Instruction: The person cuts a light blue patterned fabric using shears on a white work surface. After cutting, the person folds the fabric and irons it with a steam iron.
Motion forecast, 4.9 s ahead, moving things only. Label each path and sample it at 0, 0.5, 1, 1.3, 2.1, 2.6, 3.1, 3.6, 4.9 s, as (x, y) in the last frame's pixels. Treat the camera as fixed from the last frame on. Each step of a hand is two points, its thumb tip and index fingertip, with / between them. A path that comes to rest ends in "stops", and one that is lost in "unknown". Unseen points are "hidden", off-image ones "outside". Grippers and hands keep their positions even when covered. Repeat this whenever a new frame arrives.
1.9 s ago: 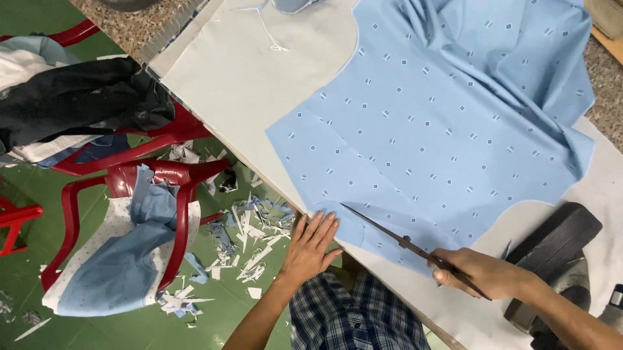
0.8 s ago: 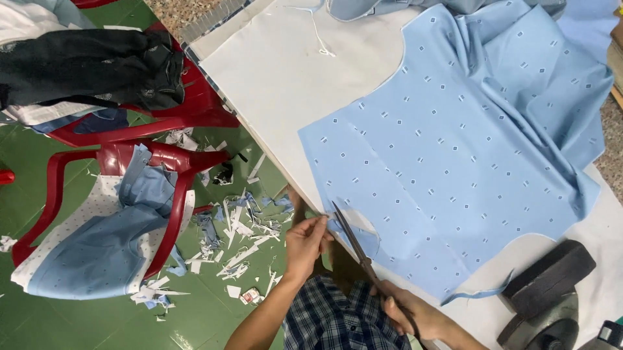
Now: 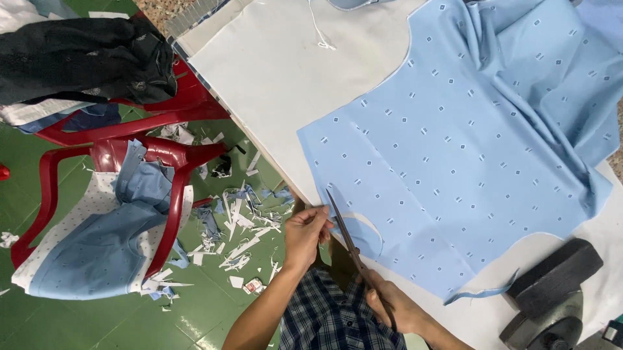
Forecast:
large dark metal shears: (356, 255) (353, 248) (344, 230) (344, 224) (335, 204) (332, 198) (341, 247) (420, 255) (348, 226)
left hand: (326, 210)/(330, 211) (327, 211)/(329, 210) (326, 214)/(329, 211) (326, 215)/(328, 210) (326, 203)/(318, 176) (313, 202)/(312, 175) (238, 208)/(225, 184) (347, 281)/(329, 268) (309, 191)/(295, 167)
right hand: (368, 290)/(351, 285) (366, 285)/(350, 278) (353, 267)/(346, 267) (357, 258)/(343, 259) (347, 235)/(334, 240) (341, 231)/(331, 237) (362, 286)/(358, 280) (433, 299)/(404, 286) (361, 262)/(350, 264)

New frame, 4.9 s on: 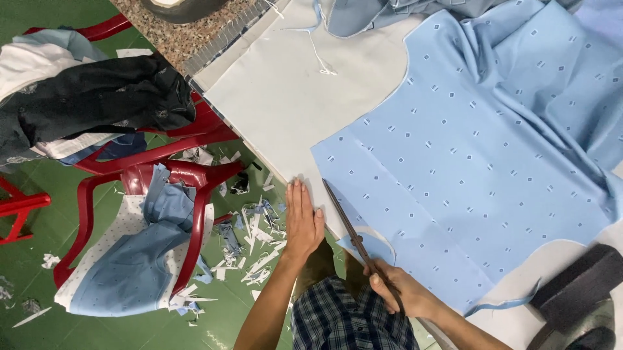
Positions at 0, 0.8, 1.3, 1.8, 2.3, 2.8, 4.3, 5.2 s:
large dark metal shears: (357, 241) (449, 298) (425, 299) (425, 278) (435, 276) outside outside outside
light blue patterned fabric: (470, 156) (470, 156) (470, 156) (470, 156) (470, 156) (470, 156) (307, 212) outside
left hand: (319, 209)/(303, 187) (343, 274)/(342, 265) (368, 251)/(358, 222) (367, 250)/(357, 222) (368, 251)/(356, 222) (390, 274)/(389, 257) (110, 316)/(123, 298) outside
right hand: (371, 277)/(362, 279) (463, 349)/(442, 335) (453, 340)/(435, 343) (456, 315)/(442, 314) (468, 318)/(463, 306) (616, 217)/(614, 238) (359, 159)/(362, 159) (122, 269)/(129, 272)

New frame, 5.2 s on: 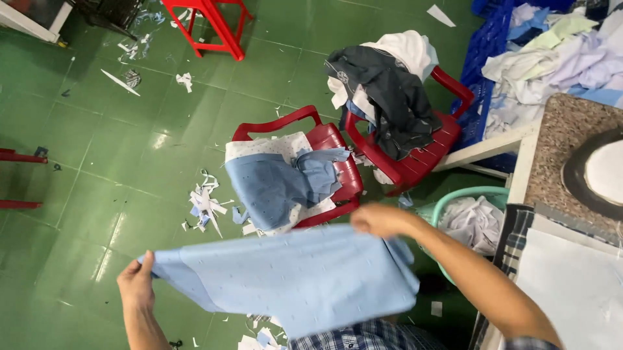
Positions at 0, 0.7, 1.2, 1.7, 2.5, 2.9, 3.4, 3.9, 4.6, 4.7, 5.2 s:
light blue patterned fabric: (297, 277) (274, 175) (312, 206) (492, 310) hidden hidden hidden hidden hidden hidden hidden
left hand: (151, 253)/(155, 260) (271, 210)/(255, 208) (302, 253)/(278, 250) outside/(544, 340) outside outside outside (592, 307)/(612, 290) (599, 281)/(611, 256) (597, 288)/(615, 269) outside
right hand: (362, 227)/(362, 233) (371, 250)/(381, 234) (508, 333)/(530, 317) outside outside outside outside outside outside outside outside

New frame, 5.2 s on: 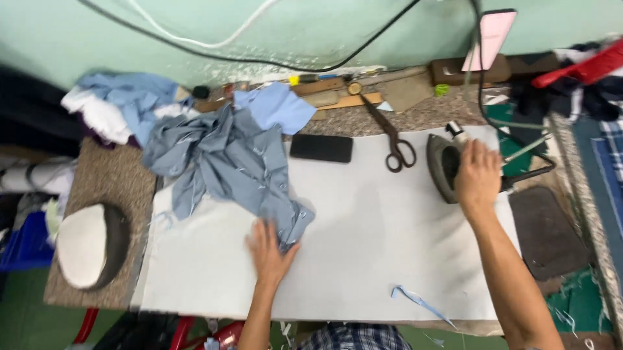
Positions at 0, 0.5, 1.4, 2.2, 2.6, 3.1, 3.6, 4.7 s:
grey-blue patterned fabric piece: (263, 190) (339, 240) (123, 306) stops
grey-blue shirt front panel: hidden hidden hidden (317, 235) (333, 228) (336, 227) (336, 230) (329, 269)
grey-blue patterned fabric piece: hidden (188, 142) (188, 142) (188, 142) (188, 142) (147, 216) (141, 232) (144, 231)
left hand: (295, 243)/(272, 220) (337, 289)/(347, 281) (194, 193)/(186, 181) (230, 245)/(231, 239) (274, 251)/(253, 228) (109, 233)/(88, 229) (190, 250)/(181, 249) (231, 269)/(227, 243)
right hand: (467, 160)/(469, 141) (385, 253)/(381, 219) (414, 266)/(419, 246) (385, 248)/(376, 231) (414, 250)/(435, 233) (442, 262)/(441, 254) (369, 248)/(371, 246) (382, 244)/(383, 238)

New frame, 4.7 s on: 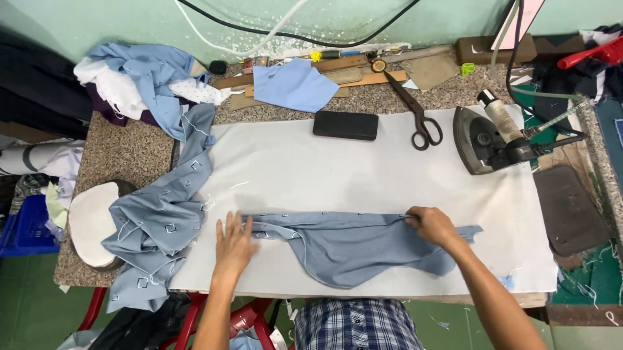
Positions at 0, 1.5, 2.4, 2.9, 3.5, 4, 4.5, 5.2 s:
black rectangular block: (346, 125) (346, 125) (346, 125) (346, 125) (346, 125) (346, 125) (346, 125) (378, 162)
steam iron: (489, 140) (489, 140) (487, 141) (488, 127) stops
grey-blue shirt front panel: (355, 245) (369, 314) (349, 227) stops
left hand: (256, 244)/(251, 218) (260, 310)/(259, 313) (311, 229)/(304, 210) (302, 218)/(290, 203) (299, 203)/(288, 185) (297, 202)/(285, 184) (310, 183)/(294, 165) (383, 179)/(375, 165)
right hand: (409, 220)/(408, 215) (486, 328)/(480, 336) (489, 125)/(501, 104) (445, 177)/(457, 157) (408, 225)/(414, 209) (441, 216)/(454, 197) (451, 186)/(463, 168) (485, 108)/(492, 95)

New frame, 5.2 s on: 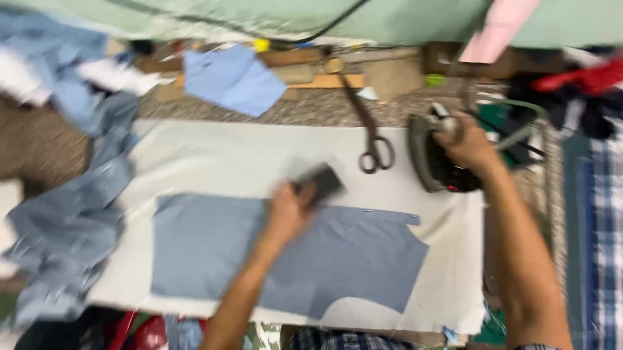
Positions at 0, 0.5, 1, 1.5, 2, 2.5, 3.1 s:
black rectangular block: (313, 188) (350, 259) stops
steam iron: (443, 154) (395, 203) (208, 294) (173, 300) (251, 314) (270, 325) (291, 321)
left hand: (317, 207)/(311, 189) (288, 256)/(276, 230) (162, 290)/(148, 273) (141, 316)/(112, 318) outside (331, 315)/(331, 320) outside
right hand: (438, 136)/(450, 120) (391, 193)/(403, 170) (182, 305)/(203, 275) (153, 309)/(167, 289) (221, 330)/(232, 306) (246, 345)/(252, 317) (264, 340)/(273, 317)

